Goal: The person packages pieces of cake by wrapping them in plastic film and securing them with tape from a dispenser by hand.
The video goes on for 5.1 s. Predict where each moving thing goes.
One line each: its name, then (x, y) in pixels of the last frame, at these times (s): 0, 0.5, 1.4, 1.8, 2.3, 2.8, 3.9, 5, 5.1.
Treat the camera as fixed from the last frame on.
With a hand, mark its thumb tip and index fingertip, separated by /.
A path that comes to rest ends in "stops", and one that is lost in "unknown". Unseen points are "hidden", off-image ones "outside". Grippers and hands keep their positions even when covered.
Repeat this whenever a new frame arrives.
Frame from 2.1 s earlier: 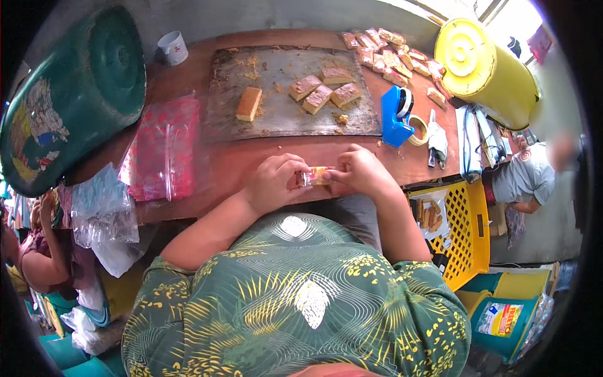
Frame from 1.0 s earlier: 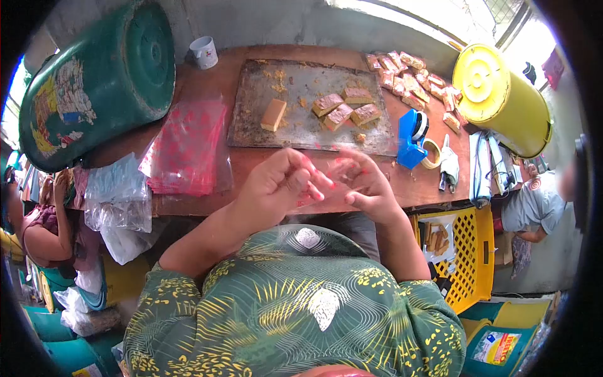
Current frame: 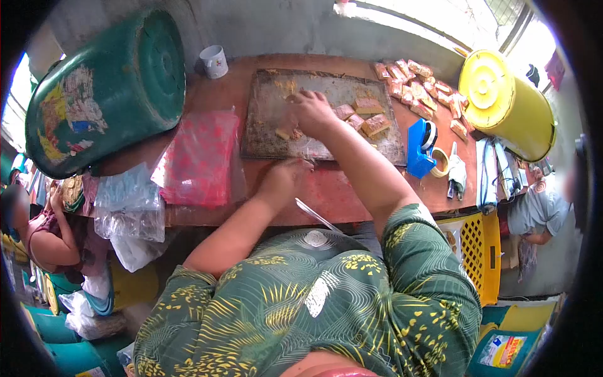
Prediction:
golden cake slice: (287, 124) (319, 178) (330, 193) (330, 193) (330, 193) (330, 191) (328, 196) (352, 198) (352, 200)
clear red-printed plastic sheet: (320, 188) (319, 189) (327, 188) (333, 181) (329, 186) (329, 184) (326, 193) (339, 201) (339, 202)
left hand: (301, 174)/(309, 170) (297, 167)/(305, 160) (325, 147)/(321, 140) (329, 180)/(340, 155) (316, 182)/(318, 161) (307, 180)/(307, 176) (305, 203)/(303, 189) (337, 218)/(345, 181) (337, 218)/(345, 181)
right hand: (297, 118)/(289, 113) (332, 190)/(329, 168) (340, 227)/(335, 216) (335, 178)/(341, 167) (345, 183)/(348, 178) (348, 188)/(346, 182) (350, 203)/(349, 195) (432, 150)/(426, 154) (429, 148)/(424, 155)

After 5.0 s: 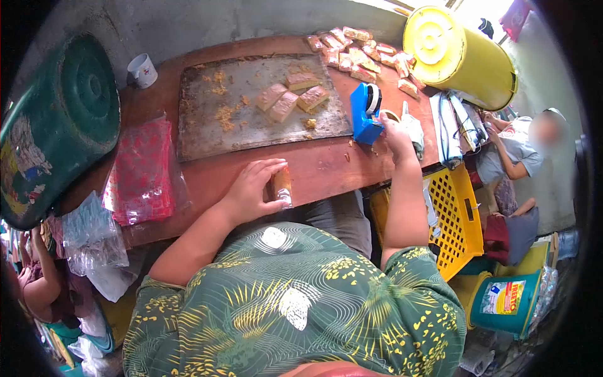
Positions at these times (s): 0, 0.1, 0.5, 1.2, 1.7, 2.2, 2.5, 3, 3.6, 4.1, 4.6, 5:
golden cake slice: (282, 185) (282, 187) (273, 187) (280, 187) (277, 186) (272, 187) (274, 188) (261, 196) hidden hidden hidden hidden
golden cake slice: (284, 107) (284, 107) (284, 107) (284, 107) (284, 107) (284, 107) (284, 107) (284, 107) (284, 107) (290, 87) (345, 133) (315, 145)
clear red-printed plastic sheet: hidden hidden hidden hidden hidden hidden hidden hidden (146, 171) (143, 172) (147, 166) (281, 186)
left hand: (284, 205)/(283, 165) (284, 205)/(283, 165) (282, 203)/(282, 164) (269, 190)/(273, 171) (277, 193)/(271, 177) (278, 196)/(271, 181) (280, 198)/(276, 183) (280, 205)/(271, 186) (154, 180)/(144, 178) (141, 175)/(138, 176) (150, 155)/(153, 158) (282, 203)/(279, 168)
right hand: (379, 113)/(374, 119) (374, 111)/(371, 120) (364, 140)/(368, 148) (338, 130)/(353, 120) (376, 130)/(379, 133) (376, 133)/(379, 141) (337, 150)/(340, 158) (290, 208)/(298, 187) (300, 104)/(284, 91) (291, 92)/(294, 76) (349, 134)/(342, 123) (313, 161)/(315, 130)

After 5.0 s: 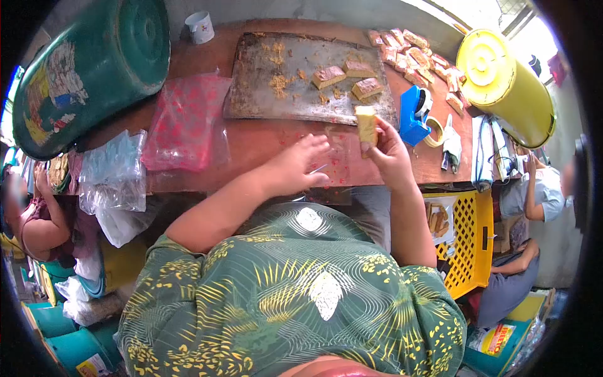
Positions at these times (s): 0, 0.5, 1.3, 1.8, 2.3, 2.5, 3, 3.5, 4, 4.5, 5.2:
golden cake slice: (367, 130) (313, 150) (322, 152) (322, 152) (322, 152) (323, 152) (321, 152) (320, 153) (337, 131) (339, 151) (336, 155)
clear red-printed plastic sheet: (325, 162) (311, 159) (321, 147) (327, 150) (320, 151) (320, 149) (318, 154) (317, 156) (334, 134) (330, 155) (330, 159)
left hand: (322, 179)/(326, 144) (290, 175)/(285, 134) (315, 130)/(313, 120) (316, 153)/(333, 124) (292, 143)/(299, 136) (295, 147)/(303, 144) (288, 151)/(282, 150) (288, 156)/(288, 156) (317, 131)/(319, 124) (330, 181)/(333, 137) (327, 177)/(333, 140)
right hand: (362, 144)/(368, 117) (323, 164)/(318, 139) (328, 179)/(327, 171) (329, 157)/(331, 149) (347, 148)/(346, 149) (343, 152)/(338, 150) (349, 155)/(357, 153) (348, 165)/(343, 156) (335, 165)/(355, 133) (332, 172)/(332, 164) (420, 133)/(422, 140)

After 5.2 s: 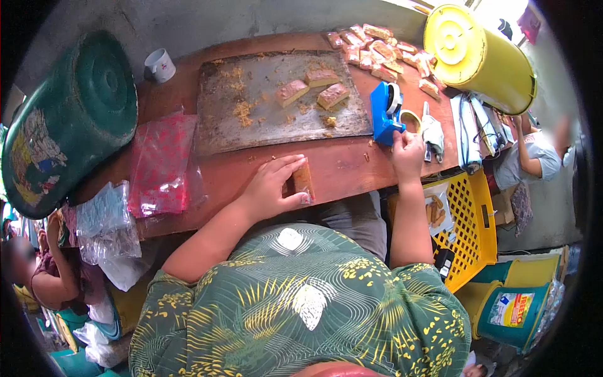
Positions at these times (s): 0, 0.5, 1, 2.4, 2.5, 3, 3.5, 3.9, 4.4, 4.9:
golden cake slice: (302, 181) (300, 174) (309, 181) (339, 115) (384, 50) hidden hidden hidden hidden hidden
golden cake slice: (333, 96) (333, 96) (333, 96) (333, 96) (333, 96) (332, 97) (360, 134) (369, 135) (281, 184) (349, 133)
clear red-printed plastic sheet: (302, 181) (301, 175) (309, 181) (344, 117) (388, 53) hidden hidden hidden hidden hidden
left hand: (303, 199)/(302, 160) (296, 190)/(302, 160) (298, 188)/(299, 168) (240, 168)/(236, 151) (185, 161)/(174, 145) (168, 183)/(159, 184) (169, 175)/(160, 174) (315, 188)/(294, 150) (171, 155)/(161, 143) (176, 178)/(165, 180)
right hand: (395, 131)/(399, 138) (304, 200)/(307, 187) (407, 111)/(408, 114) (365, 131)/(368, 123) (415, 85)/(421, 81) (347, 100)/(340, 87) (354, 145)/(358, 131) (361, 145)/(368, 133) (288, 195)/(277, 184) (347, 146)/(340, 132)

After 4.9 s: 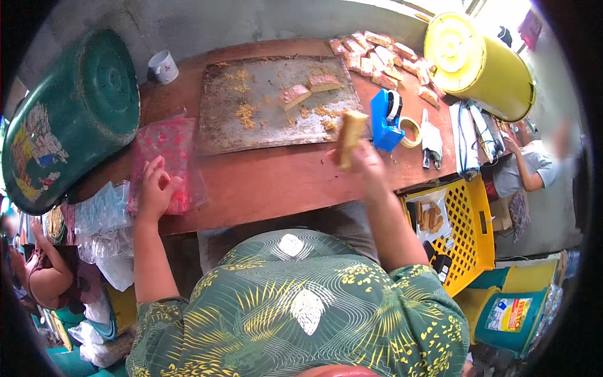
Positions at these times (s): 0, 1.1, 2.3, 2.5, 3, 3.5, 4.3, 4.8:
golden cake slice: (351, 139) (363, 142) (289, 177) (289, 177) (289, 177) (289, 177) (291, 183) (291, 182)
clear red-printed plastic sheet: (165, 165) (295, 178) (292, 171) (290, 177) (298, 163) (296, 175) (292, 180) (292, 181)
left hand: (177, 179)/(166, 180) (294, 193)/(287, 159) (278, 150)/(280, 135) (277, 151)/(277, 139) (293, 171)/(297, 147) (289, 181)/(293, 150) (265, 181)/(259, 177) (264, 191)/(266, 188)
right hand: (348, 151)/(341, 138) (363, 150)/(358, 138) (327, 195)/(327, 185) (311, 216)/(306, 207) (304, 170)/(302, 162) (301, 177)/(305, 172) (313, 179)/(322, 177) (322, 188)/(317, 182)

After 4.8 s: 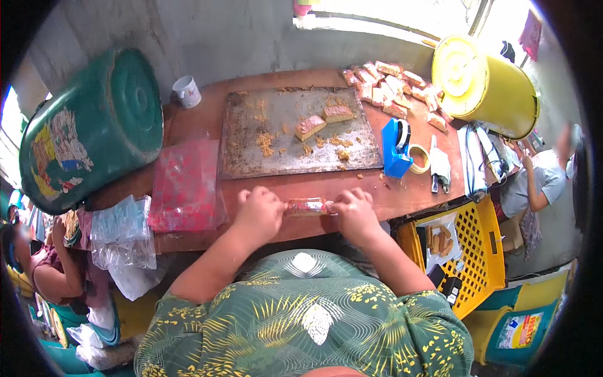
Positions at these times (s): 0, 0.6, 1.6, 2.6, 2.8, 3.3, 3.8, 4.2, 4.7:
golden cake slice: (307, 206) (309, 197) (312, 207) (314, 210) (317, 211) (318, 210) (314, 215) (332, 184) hidden
clear red-printed plastic sheet: (307, 205) (309, 197) (312, 207) (313, 210) (317, 211) (319, 211) (315, 215) (336, 184) hidden
left hand: (281, 215)/(283, 211) (298, 199)/(292, 186) (317, 228)/(310, 189) (302, 216)/(310, 193) (306, 217)/(306, 197) (312, 221)/(306, 206) (312, 228)/(307, 211) (289, 210)/(285, 196) (200, 194)/(191, 199)
right hand: (335, 213)/(330, 208) (320, 234)/(326, 203) (404, 148)/(399, 154) (319, 196)/(331, 180) (408, 146)/(411, 145) (407, 169)/(411, 172) (312, 218)/(325, 214) (342, 199)/(348, 188) (317, 124)/(306, 112)

